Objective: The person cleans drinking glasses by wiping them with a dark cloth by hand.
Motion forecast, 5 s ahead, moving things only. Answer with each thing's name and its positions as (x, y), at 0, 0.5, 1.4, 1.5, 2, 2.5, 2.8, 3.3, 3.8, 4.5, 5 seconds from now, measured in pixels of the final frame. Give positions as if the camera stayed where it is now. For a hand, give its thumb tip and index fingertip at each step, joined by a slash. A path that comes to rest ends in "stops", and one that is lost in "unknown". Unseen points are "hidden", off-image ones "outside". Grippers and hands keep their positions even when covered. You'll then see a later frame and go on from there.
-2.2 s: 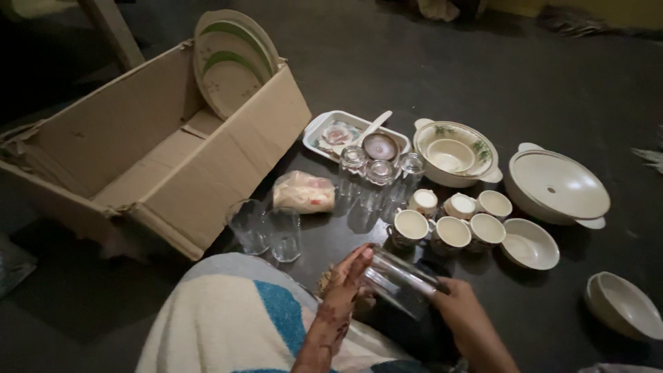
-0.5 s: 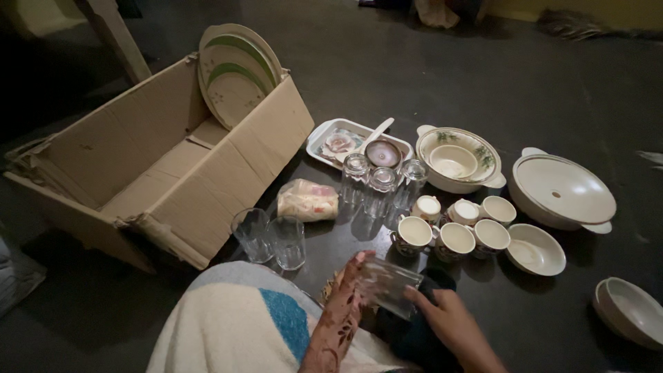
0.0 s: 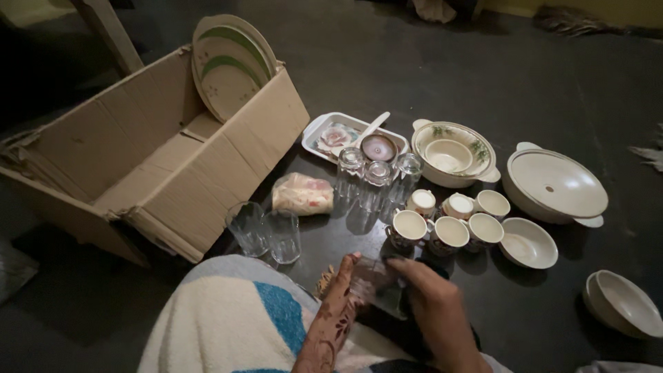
clear drinking glass: (377, 285) (376, 281) (345, 253) (334, 249) (324, 237) (319, 240) stops
clear drinking glass: (374, 186) (374, 186) (374, 186) (374, 186) (374, 186) (374, 186) (374, 186) (370, 188) (371, 214) (374, 269) (374, 280)
dark cloth: (414, 323) (406, 323) (377, 289) (365, 283) (356, 265) (362, 260) (391, 234) (392, 240) (383, 252) (430, 290) (501, 299)
left hand: (345, 257)/(364, 257) (340, 259)/(362, 257) (307, 256)/(343, 247) (308, 258)/(342, 249) (322, 258)/(352, 250) (341, 253)/(368, 243) (346, 250)/(371, 239) (346, 248)/(372, 239) (346, 247)/(376, 239) (348, 254)/(379, 251) (361, 256)/(392, 257)
right hand: (411, 285)/(397, 263) (398, 289)/(403, 279) (366, 240)/(370, 234) (348, 233)/(354, 228) (327, 220)/(331, 217) (323, 214)/(331, 216) (361, 192)/(379, 173) (358, 197)/(358, 158) (364, 225)/(371, 177) (426, 323)/(417, 283) (484, 296)/(480, 256)

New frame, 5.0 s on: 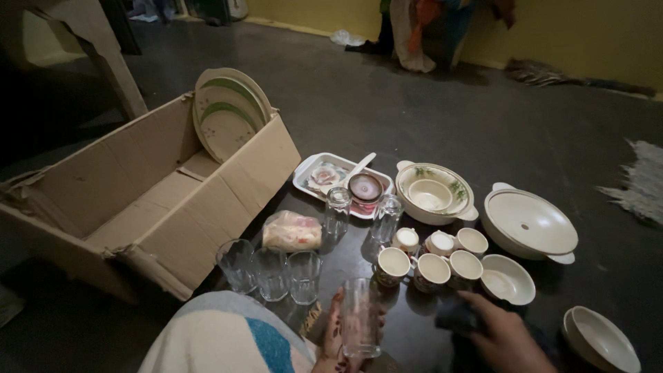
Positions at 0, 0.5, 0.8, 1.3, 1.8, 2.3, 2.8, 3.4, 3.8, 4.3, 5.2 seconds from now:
clear drinking glass: (360, 317) (378, 327) (374, 333) (373, 321) (371, 320) (375, 331) (376, 325) (373, 322) (373, 322) (378, 317) (368, 318)
dark cloth: (482, 337) (466, 344) (470, 340) (464, 345) (464, 347) (470, 353) (469, 350) (469, 346) (475, 349) (460, 353) (465, 348)
left hand: (347, 292)/(377, 294) (361, 301)/(384, 301) (357, 302)/(379, 301) (362, 294)/(385, 296) (353, 294)/(383, 300) (353, 298)/(375, 297) (355, 298)/(382, 301) (362, 299)/(384, 301) (354, 291)/(382, 296) (366, 291)/(388, 295) (355, 295)/(383, 293)
right hand: (465, 334)/(460, 293) (371, 363)/(369, 329) (386, 312)/(385, 299) (371, 358)/(371, 344) (360, 359)/(377, 325) (398, 310)/(406, 296) (375, 359)/(379, 335) (368, 365)/(370, 339) (391, 314)/(394, 297) (364, 367)/(361, 350) (373, 340)/(366, 321)

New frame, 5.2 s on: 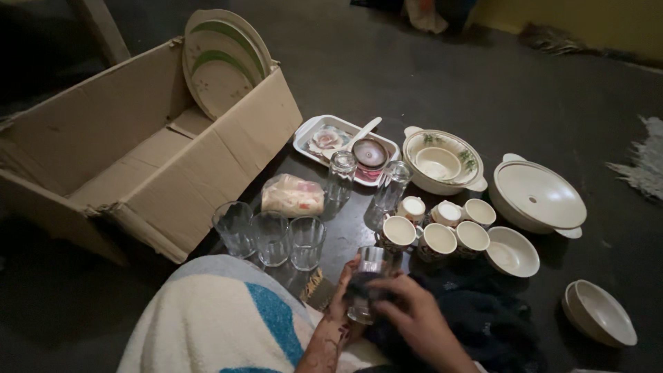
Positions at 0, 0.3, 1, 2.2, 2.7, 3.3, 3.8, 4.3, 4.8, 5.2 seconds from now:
clear drinking glass: (368, 284) (377, 293) (377, 294) (374, 285) (376, 292) (382, 303) stops
dark cloth: (471, 316) (473, 313) (478, 314) (469, 318) (474, 316) (468, 315) (475, 315) (454, 321) (463, 319) (464, 324)
left hand: (358, 261)/(386, 260) (364, 265)/(386, 265) (361, 267)/(384, 270) (350, 261)/(386, 269) (363, 264)/(387, 267) (370, 271)/(393, 275) (355, 256)/(393, 268) (363, 262)/(378, 264) (364, 262)/(374, 263) (365, 265)/(372, 263)
right hand: (377, 307)/(370, 288) (399, 276)/(404, 259) (404, 277)/(415, 259) (367, 331)/(362, 319) (383, 294)/(397, 257) (410, 297)/(404, 268) (401, 313)/(400, 298) (370, 356)/(361, 291) (369, 351)/(359, 291) (380, 360)/(371, 309)

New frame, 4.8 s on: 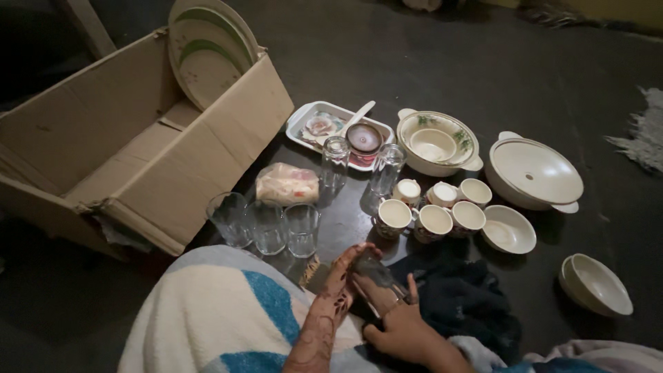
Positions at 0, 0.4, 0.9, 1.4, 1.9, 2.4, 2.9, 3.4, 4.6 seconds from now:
clear drinking glass: (379, 283) (379, 287) (361, 273) (353, 271) (368, 273) (370, 274) (388, 279) (373, 255) (388, 265)
dark cloth: (458, 296) (459, 301) (443, 294) (426, 288) (449, 298) (445, 295) (435, 302) (446, 277) (479, 286)
left hand: (359, 245)/(370, 246) (360, 248)/(367, 246) (336, 240)/(346, 240) (336, 239)/(344, 239) (345, 243)/(351, 243) (343, 241)/(351, 242) (364, 248)/(385, 256) (338, 244)/(365, 246) (348, 252)/(373, 257)
right hand: (366, 330)/(355, 274) (377, 339)/(368, 290) (404, 325)/(372, 283) (404, 272)/(398, 245) (390, 276)/(383, 259) (395, 283)/(403, 246) (413, 275)/(426, 223) (504, 237)/(495, 219) (408, 277)/(405, 249)

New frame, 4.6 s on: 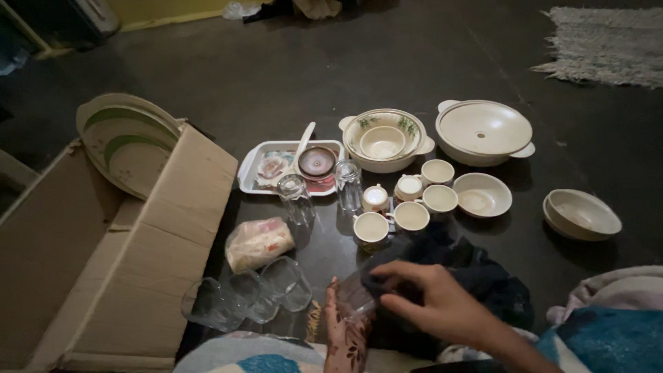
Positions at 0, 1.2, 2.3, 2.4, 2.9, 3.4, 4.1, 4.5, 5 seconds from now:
clear drinking glass: (368, 288) (368, 308) (369, 313) (369, 311) (367, 305) (372, 334) (342, 295) stops
dark cloth: (456, 285) (408, 300) (409, 305) (413, 303) (426, 303) (421, 311) (441, 253) (392, 299) (417, 300)
left hand: (327, 286)/(354, 280) (325, 280)/(351, 287) (329, 283)/(349, 278) (328, 284)/(347, 278) (320, 287)/(344, 279) (345, 287)/(387, 298) (323, 277)/(354, 267) (331, 293)/(351, 280) (366, 292)/(377, 276)
right hand: (386, 302)/(374, 272) (375, 351)/(357, 298) (362, 361)/(346, 299) (367, 353)/(354, 301) (384, 336)/(362, 304) (395, 341)/(379, 322) (496, 211)/(493, 205) (338, 363)/(318, 353) (354, 283)/(360, 247)

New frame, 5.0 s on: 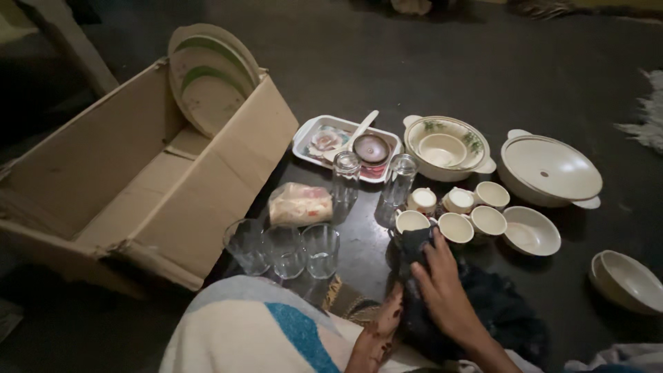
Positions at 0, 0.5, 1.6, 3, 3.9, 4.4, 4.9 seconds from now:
clear drinking glass: (387, 276) (386, 274) (388, 276) (404, 293) (395, 285) stops
dark cloth: (471, 306) (486, 302) (489, 304) (491, 307) (463, 298) (475, 296) (463, 295)
left hand: (406, 286)/(419, 275) (377, 261)/(394, 247) (369, 266)/(394, 262) (380, 271)/(396, 273) (372, 267)/(397, 272) (361, 268)/(384, 263) (365, 270)/(393, 267)
right hand: (410, 272)/(423, 240) (406, 283)/(416, 244) (396, 300)/(398, 285) (425, 285)/(427, 257) (473, 271)/(464, 263) (395, 284)/(401, 246) (431, 272)/(429, 262)

